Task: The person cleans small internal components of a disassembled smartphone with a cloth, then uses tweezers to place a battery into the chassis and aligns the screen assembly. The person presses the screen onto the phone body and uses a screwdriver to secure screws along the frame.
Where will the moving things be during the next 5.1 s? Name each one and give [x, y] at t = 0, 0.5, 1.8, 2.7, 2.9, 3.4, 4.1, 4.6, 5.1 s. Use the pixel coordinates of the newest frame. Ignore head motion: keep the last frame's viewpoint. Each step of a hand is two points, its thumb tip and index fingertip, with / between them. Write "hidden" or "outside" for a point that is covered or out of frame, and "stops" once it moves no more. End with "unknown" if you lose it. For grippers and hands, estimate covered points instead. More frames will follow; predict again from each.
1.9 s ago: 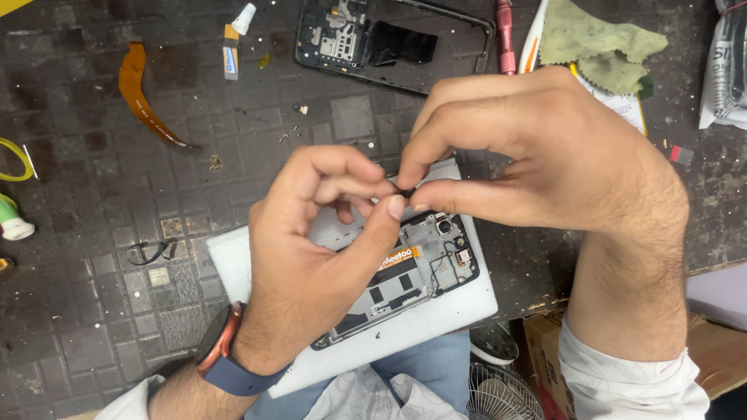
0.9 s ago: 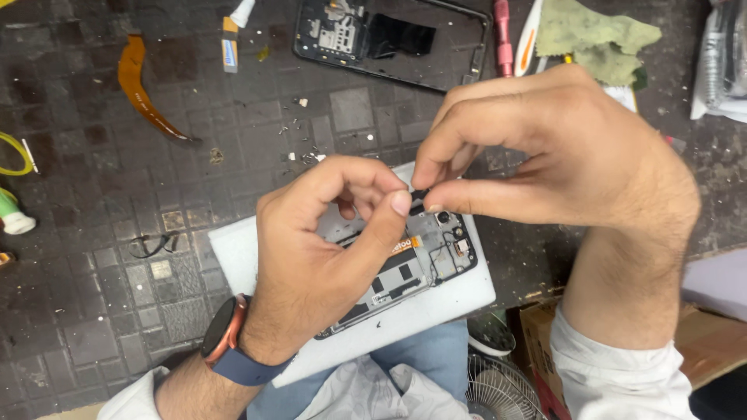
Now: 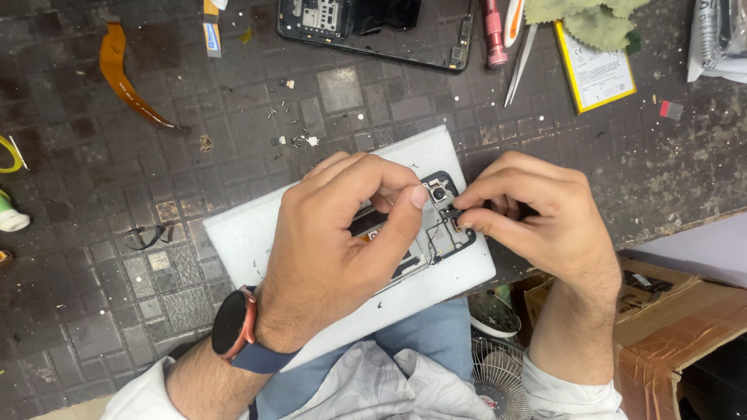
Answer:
left hand: [421, 196]/[408, 195] [419, 197]/[409, 196] [422, 199]/[413, 199] [419, 201]/[410, 202] [420, 202]/[410, 203] [412, 201]/[402, 199] [214, 74]/[212, 80] [278, 108]/[265, 120] [282, 105]/[267, 106]
right hand: [462, 223]/[464, 200] [465, 220]/[470, 195] [475, 222]/[470, 210] [486, 226]/[476, 208] [481, 224]/[472, 208] [487, 224]/[490, 212] [485, 229]/[486, 226] [515, 197]/[510, 194] outside

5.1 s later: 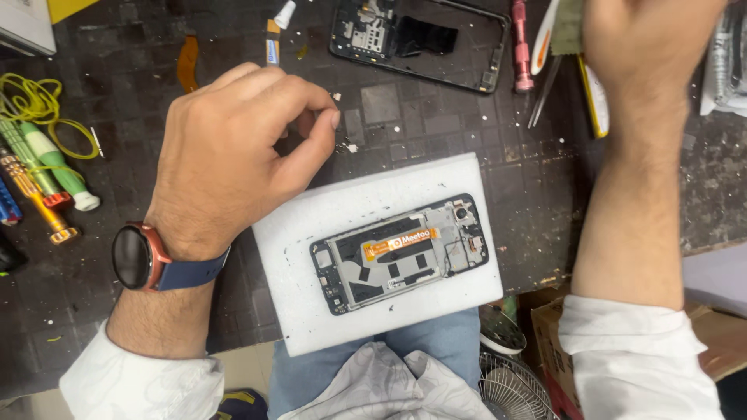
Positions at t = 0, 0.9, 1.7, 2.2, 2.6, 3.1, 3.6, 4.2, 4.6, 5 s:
left hand: [335, 111]/[323, 111] [321, 120]/[308, 117] [323, 119]/[308, 121] [325, 119]/[304, 118] [329, 123]/[298, 144] [345, 134]/[333, 124] [445, 269]/[427, 243] [440, 301]/[412, 284] [439, 298]/[415, 279] [436, 278]/[415, 278]
right hand: outside/[618, 15] [585, 12]/[569, 32] [587, 18]/[569, 37] [592, 27]/[566, 39] [598, 29]/[571, 40] [598, 31]/[577, 41] [604, 41]/[590, 51] [464, 276]/[483, 255] [456, 275]/[468, 262] [456, 268]/[466, 253]

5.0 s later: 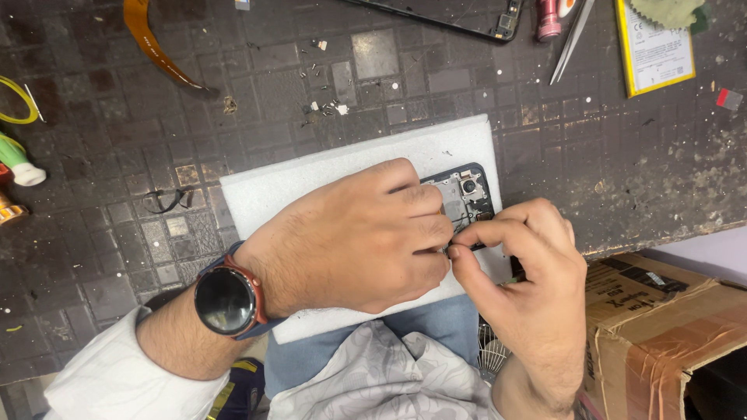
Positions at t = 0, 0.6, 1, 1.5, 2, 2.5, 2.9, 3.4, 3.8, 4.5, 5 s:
metal tweezers: [572, 40] [572, 40] [572, 40] [576, 28] [568, 55] [642, 120] [639, 309] [529, 301] [497, 302] [482, 307] [492, 301]
left hand: [433, 268]/[409, 266] [423, 270]/[409, 265] [424, 269]/[407, 262] [435, 271]/[411, 263] [434, 279]/[415, 263] [432, 285]/[420, 263] [405, 287]/[420, 271] [394, 267]/[434, 266] [408, 268]/[446, 271] [407, 271]/[429, 271] [409, 263]/[436, 261]
right hand: [457, 251]/[468, 236] [460, 242]/[474, 228] [544, 143]/[562, 97] [548, 113]/[552, 87] [565, 113]/[590, 96] [637, 170]/[630, 144] [555, 258]/[585, 264] [472, 297]/[499, 283] [437, 291]/[467, 277] [416, 296]/[448, 279] [430, 288]/[463, 273]

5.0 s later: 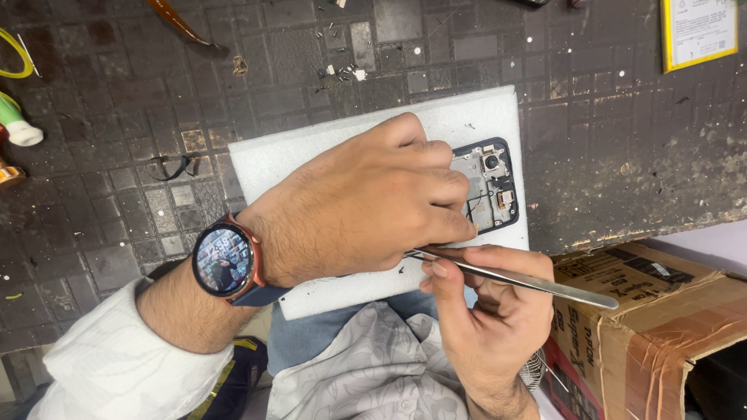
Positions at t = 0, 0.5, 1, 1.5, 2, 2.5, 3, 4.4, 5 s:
metal tweezers: [514, 278] [540, 269] [577, 264] [588, 259] [626, 286] [505, 263] [500, 237] [736, 61] hidden
left hand: [426, 238]/[454, 236] [409, 239]/[454, 232] [429, 248]/[455, 237] [440, 252]/[448, 232] [445, 261]/[436, 245] [443, 262]/[429, 249] [443, 258]/[425, 246] [436, 262]/[430, 253] [438, 234]/[440, 234]
right hand: [444, 264]/[481, 250] [466, 254]/[502, 242] [500, 242]/[534, 235] [510, 236]/[545, 233] [604, 279]/[596, 265] [474, 238]/[491, 228] [474, 232]/[488, 218] [681, 116]/[722, 80] [672, 60]/[715, 45]

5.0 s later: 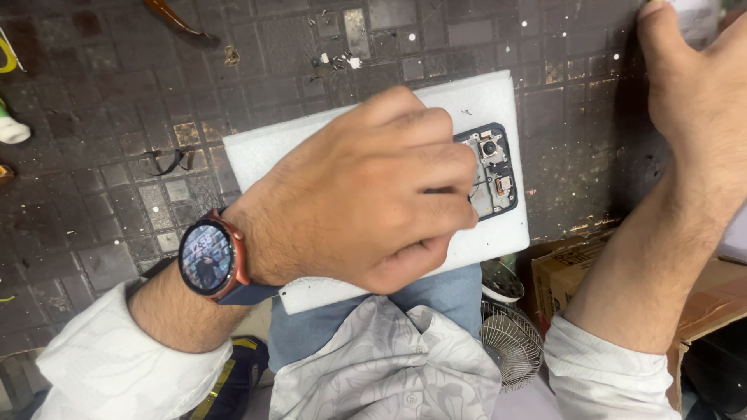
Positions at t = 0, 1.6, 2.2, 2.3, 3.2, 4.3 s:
yellow-edged phone battery: [697, 20] outside [444, 237] [434, 228] [415, 227] [415, 229]
left hand: [444, 224]/[447, 225] [407, 132]/[437, 135] [395, 126]/[418, 126] [397, 124]/[419, 123] [400, 124]/[432, 117] [419, 187]/[433, 160]
right hand: [667, 46]/[709, 30] outside [444, 251]/[510, 198] [433, 252]/[502, 198] [414, 248]/[474, 195] [477, 247]/[501, 222]

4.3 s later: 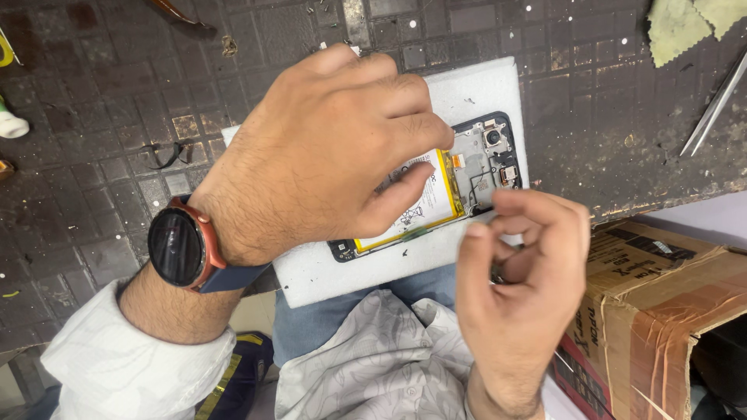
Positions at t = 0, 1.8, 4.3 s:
yellow-edged phone battery: [409, 203] [409, 182] [422, 186]
left hand: [418, 171]/[431, 143] [422, 216]/[439, 133] [461, 142]/[477, 133]
right hand: [478, 233]/[502, 207] outside unknown

